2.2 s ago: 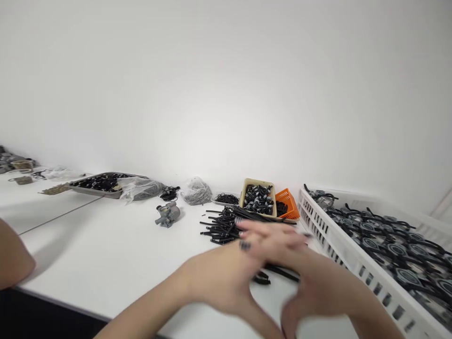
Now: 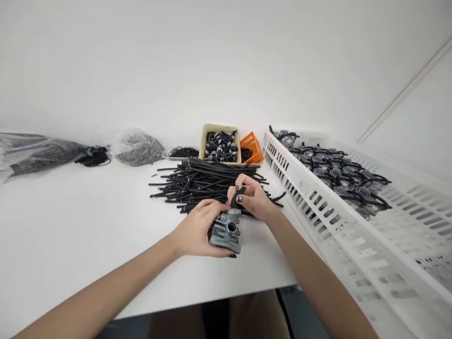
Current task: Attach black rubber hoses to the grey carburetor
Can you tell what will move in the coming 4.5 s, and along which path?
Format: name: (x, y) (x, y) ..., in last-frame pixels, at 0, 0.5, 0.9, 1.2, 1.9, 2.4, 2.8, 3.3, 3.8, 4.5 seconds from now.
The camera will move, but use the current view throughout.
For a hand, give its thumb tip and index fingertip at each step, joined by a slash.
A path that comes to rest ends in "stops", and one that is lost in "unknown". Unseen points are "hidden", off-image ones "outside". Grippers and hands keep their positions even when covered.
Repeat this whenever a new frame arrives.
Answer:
metal cap with short curved black hose: (237, 200) (233, 210) (234, 209) (234, 209) (235, 210) (233, 212) (232, 207) (234, 210) (233, 212) (232, 208)
left hand: (232, 256)/(231, 215) (234, 241)/(225, 216) (234, 236)/(226, 212) (233, 236)/(226, 212) (233, 234)/(227, 211) (231, 234)/(222, 217) (230, 234)/(221, 218) (229, 235)/(221, 218) (228, 234)/(220, 217) (228, 233)/(219, 220)
right hand: (237, 201)/(239, 193) (234, 218)/(227, 211) (234, 217)/(228, 212) (234, 217)/(230, 212) (230, 223)/(232, 211) (235, 221)/(220, 211) (236, 223)/(228, 214) (231, 227)/(216, 209) (232, 226)/(218, 204) (233, 228)/(218, 205)

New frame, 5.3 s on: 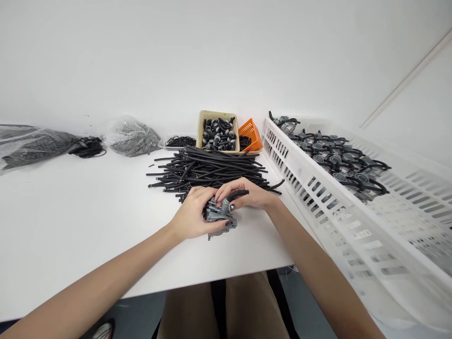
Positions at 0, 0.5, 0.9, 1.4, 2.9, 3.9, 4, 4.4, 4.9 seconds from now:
right hand: (228, 209)/(221, 204) (230, 213)/(214, 192) (229, 210)/(223, 204) (231, 212)/(214, 193) (230, 210)/(225, 203) (232, 211)/(218, 201) stops

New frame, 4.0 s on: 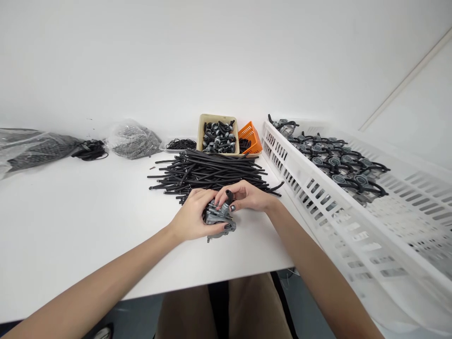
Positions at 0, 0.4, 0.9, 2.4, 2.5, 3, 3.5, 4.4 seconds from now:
left hand: (225, 220)/(218, 209) (225, 220)/(218, 207) (225, 220)/(218, 207) (224, 219)/(219, 208) (225, 220)/(220, 206) (226, 218)/(221, 204) (225, 217)/(223, 199) (223, 222)/(224, 203)
right hand: (231, 212)/(219, 206) (229, 212)/(218, 203) (230, 209)/(219, 205) (230, 209)/(219, 203) (231, 206)/(220, 202) (229, 202)/(226, 203) (238, 198)/(229, 193) (247, 208)/(222, 205)

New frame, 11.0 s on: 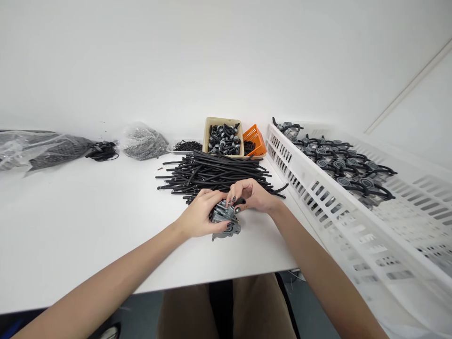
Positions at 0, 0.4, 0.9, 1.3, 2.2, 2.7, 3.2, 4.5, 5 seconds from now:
grey metal carburetor: (224, 218) (225, 218) (225, 220) (229, 211) (202, 190) (195, 185) (178, 172) (185, 176) (184, 176)
metal cap with short curved black hose: (237, 202) (238, 202) (237, 203) (237, 182) (195, 161) (188, 157) (161, 144) (174, 149) (171, 149)
long black rubber hose: hidden hidden hidden hidden hidden (231, 157) (268, 129) (227, 174) (226, 177)
left hand: (229, 220)/(228, 205) (228, 220)/(225, 208) (227, 220)/(224, 211) (215, 206)/(220, 173) (192, 174)/(206, 172) (184, 170)/(199, 167) (165, 159)/(180, 156) (172, 163)/(182, 165) (171, 164)/(183, 164)
right hand: (236, 212)/(238, 201) (236, 214)/(234, 200) (233, 223)/(225, 204) (233, 197)/(235, 174) (226, 165)/(224, 166) (247, 158)/(236, 155) (257, 151)/(254, 140) (205, 178)/(209, 185) (204, 181)/(207, 187)

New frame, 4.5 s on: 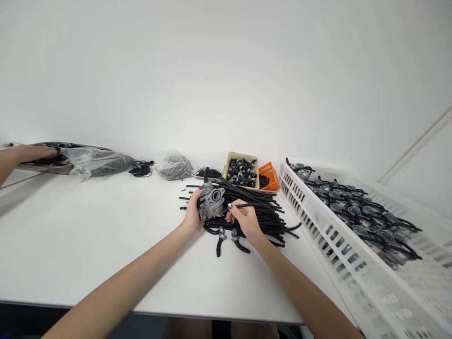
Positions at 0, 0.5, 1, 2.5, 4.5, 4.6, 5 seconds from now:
grey metal carburetor: (210, 201) (209, 201) (208, 200) (212, 204) (218, 216) (218, 215) (221, 207)
metal cap with short curved black hose: (206, 177) (204, 177) (202, 177) (209, 178) (222, 190) (222, 188) (225, 182)
long black rubber hose: (247, 204) (247, 207) (242, 217) (239, 199) (204, 188) (199, 186) (197, 208)
right hand: (228, 205)/(230, 212) (228, 207)/(228, 214) (224, 213)/(226, 218) (225, 210)/(233, 213) (218, 236)/(227, 190) (217, 233)/(226, 191) (232, 216)/(234, 188)

